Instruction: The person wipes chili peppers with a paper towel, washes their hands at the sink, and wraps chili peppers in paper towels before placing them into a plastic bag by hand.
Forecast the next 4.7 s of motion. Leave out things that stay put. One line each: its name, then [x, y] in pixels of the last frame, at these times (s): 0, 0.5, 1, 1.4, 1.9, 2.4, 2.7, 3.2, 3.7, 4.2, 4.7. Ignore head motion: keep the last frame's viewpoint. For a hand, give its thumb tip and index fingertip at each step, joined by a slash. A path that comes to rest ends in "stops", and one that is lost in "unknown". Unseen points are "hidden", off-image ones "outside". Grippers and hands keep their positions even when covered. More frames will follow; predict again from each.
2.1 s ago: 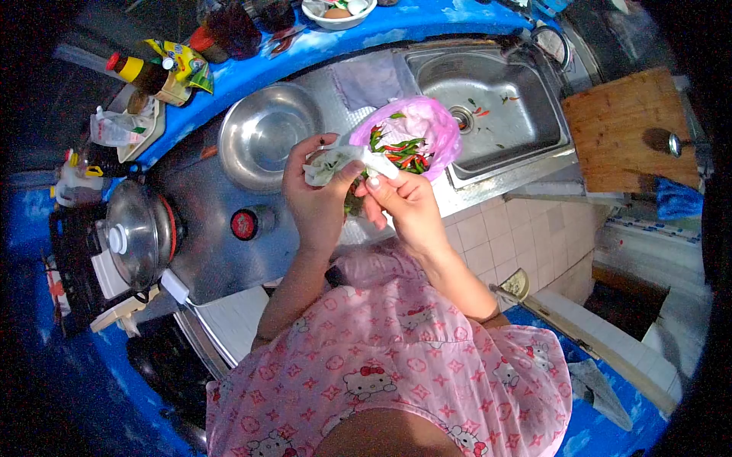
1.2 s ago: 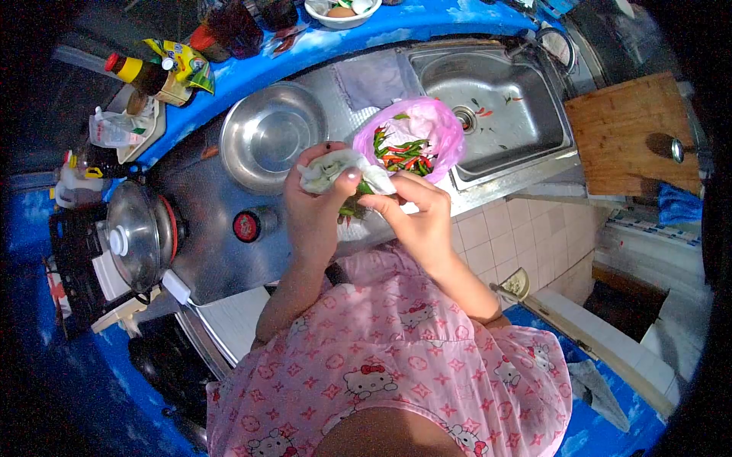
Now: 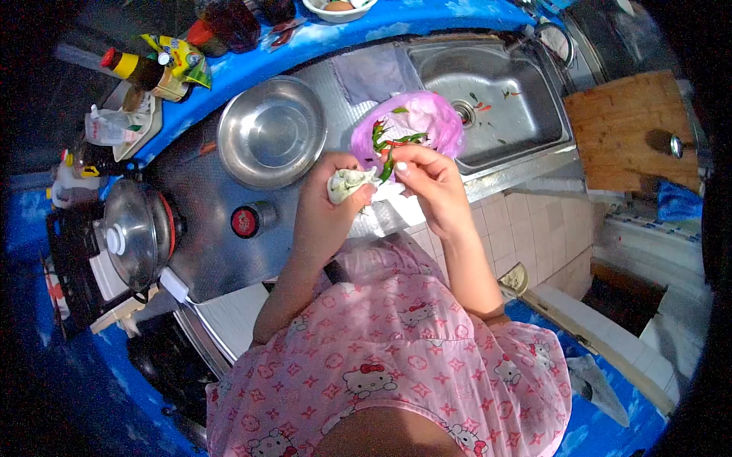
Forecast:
white paper towel: [348, 184] [336, 190] [278, 180] [296, 177] [295, 176] [309, 165] [323, 159] [323, 153] [349, 140] [380, 160] [392, 174]
long green chili pepper: [387, 167] [383, 179] [360, 191] [352, 194] hidden hidden hidden hidden hidden hidden hidden
small green chili pepper: [399, 111] [399, 111] [399, 111] [399, 111] [399, 111] [401, 111] [403, 111] [411, 115] [400, 160] [412, 170] [423, 180]
left hand: [369, 187]/[358, 172] [354, 193]/[346, 179] [284, 175]/[275, 166] [301, 173]/[292, 164] [299, 173]/[292, 163] [296, 169]/[294, 158] [314, 161]/[313, 149] [321, 157]/[315, 146] [360, 140]/[342, 124] [391, 160]/[385, 145] [398, 164]/[382, 156]
right hand: [396, 167]/[390, 155] [399, 156]/[393, 162] [377, 181]/[380, 179] [370, 193]/[372, 186] [390, 158]/[390, 151] [409, 114]/[410, 108] [414, 120]/[412, 112] [416, 120]/[415, 115] [396, 171]/[390, 163] [395, 172]/[398, 159] [408, 154]/[399, 152]

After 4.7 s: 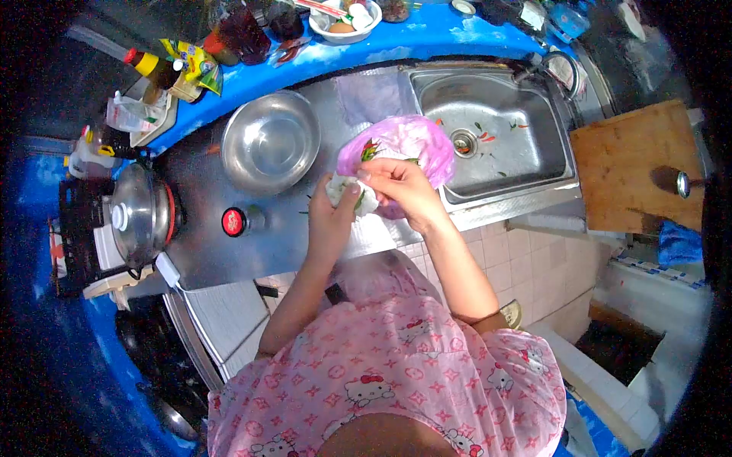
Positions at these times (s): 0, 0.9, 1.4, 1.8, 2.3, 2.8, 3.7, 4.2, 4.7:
white paper towel: [352, 193] [254, 208] [261, 201] [327, 209] [533, 179] [532, 132] [530, 133] [517, 132] hidden
small green chili pepper: [360, 199] [315, 205] hidden hidden hidden hidden hidden hidden hidden
left hand: [356, 184]/[347, 175] [242, 197]/[256, 196] [239, 191]/[267, 189] [313, 221]/[317, 191] [508, 169]/[508, 161] [530, 126]/[521, 119] [531, 122]/[518, 117] [501, 126]/[502, 131] [514, 117]/[517, 116]
right hand: [364, 175]/[359, 172] [338, 204]/[340, 201] [333, 215]/[336, 203] [345, 218]/[348, 205] [559, 173]/[552, 167] [547, 118]/[543, 114] [527, 119]/[521, 124] [525, 123]/[523, 121] [520, 116]/[517, 114]

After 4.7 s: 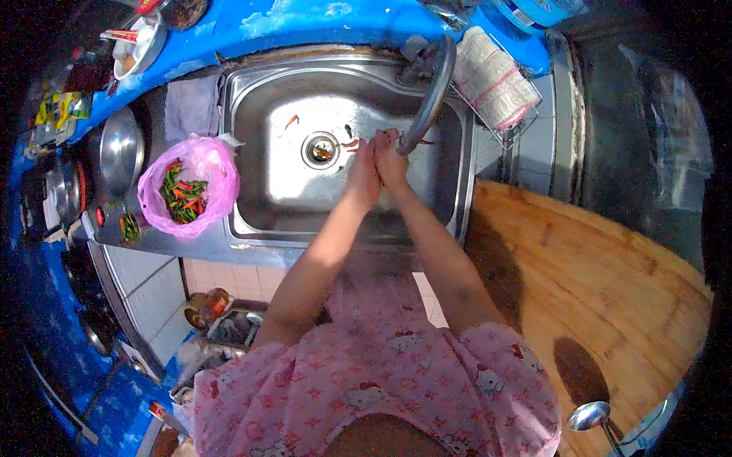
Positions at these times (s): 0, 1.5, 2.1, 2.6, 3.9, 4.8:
white paper towel: hidden [383, 155] [378, 113] [389, 153] [370, 167] [283, 198]
left hand: [353, 142]/[372, 137] [361, 144]/[385, 141] [363, 136]/[385, 133] [378, 133]/[386, 132] [352, 141]/[370, 139] [311, 209]/[301, 188]
right hand: [375, 139]/[378, 133] [384, 138]/[380, 129] [375, 129]/[373, 136] [404, 118]/[402, 119] [395, 152]/[397, 139] [346, 156]/[343, 184]

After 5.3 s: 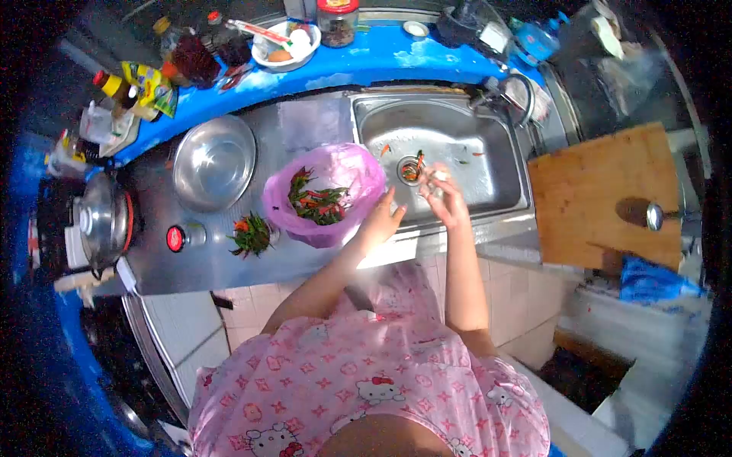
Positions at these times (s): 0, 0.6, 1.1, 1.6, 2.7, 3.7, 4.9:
white paper towel: [437, 179] [439, 225] [234, 315] [159, 289] [267, 340] [166, 316] [179, 292]
left hand: [404, 204]/[397, 190] [387, 254]/[393, 243] [217, 310]/[220, 305] [145, 284]/[145, 260] [161, 299]/[173, 285] [147, 282]/[154, 294] [173, 297]/[176, 275]
right hand: [436, 178]/[437, 166] [430, 228]/[440, 217] [239, 326]/[235, 308] [174, 278]/[175, 270] [270, 340]/[272, 338] [188, 347]/[182, 331] [182, 301]/[189, 286]

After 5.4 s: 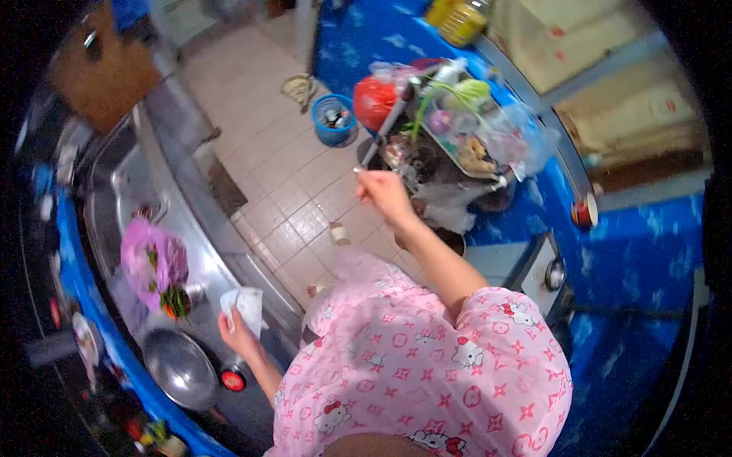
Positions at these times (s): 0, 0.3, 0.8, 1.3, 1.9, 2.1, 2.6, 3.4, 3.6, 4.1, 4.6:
white paper towel: [242, 308] [234, 309] [278, 235] [296, 206] [279, 334] [263, 344] [285, 372] stops
clear plastic bag with red print: [520, 137] [520, 137] [520, 137] [515, 135] [338, 114] [362, 141] [307, 106] [220, 258] [220, 221] [103, 13] [180, 145]
left hand: [234, 311]/[227, 308] [233, 309]/[223, 309] [291, 220]/[282, 220] [312, 192]/[297, 188] [282, 326]/[275, 329] [264, 340]/[257, 344] [273, 367]/[261, 387] [181, 328]/[184, 314] [187, 294]/[188, 279] [93, 70]/[77, 67] [167, 174]/[168, 187]
right hand: [359, 173]/[354, 189] [420, 186]/[418, 169] [429, 147]/[429, 123] [541, 135]/[548, 135] [367, 126]/[358, 125] [389, 94]/[382, 90] [331, 134]/[320, 131] [239, 170]/[231, 184] [224, 130]/[212, 144] [112, 25]/[117, 26] [139, 124]/[149, 131]

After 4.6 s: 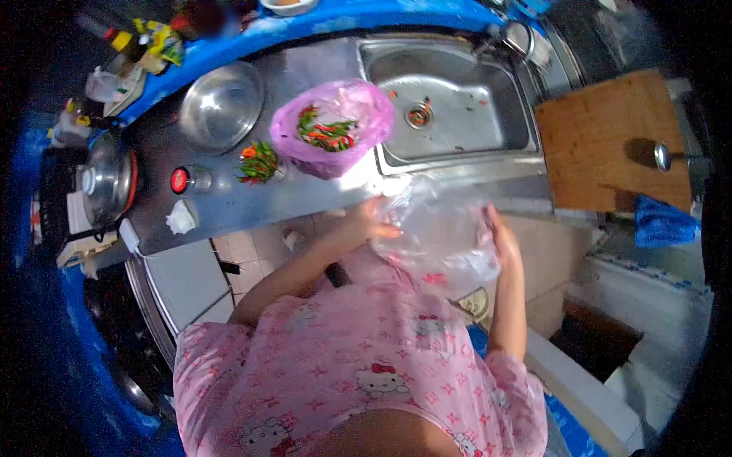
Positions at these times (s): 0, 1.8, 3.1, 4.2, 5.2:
clear plastic bag with red print: [437, 234] [408, 259] [211, 239] [106, 284] [226, 191]
small glass jar of chili peppers: [261, 163] [261, 163] [261, 164] [296, 171] [226, 192]
left hand: [394, 226]/[390, 208] [367, 248]/[378, 245] [176, 234]/[190, 234] [80, 270]/[96, 246] [204, 171]/[206, 160]
right hand: [492, 205]/[477, 210] [466, 264]/[453, 265] [251, 181]/[274, 159] [276, 187]/[301, 168] [247, 209]/[244, 177]

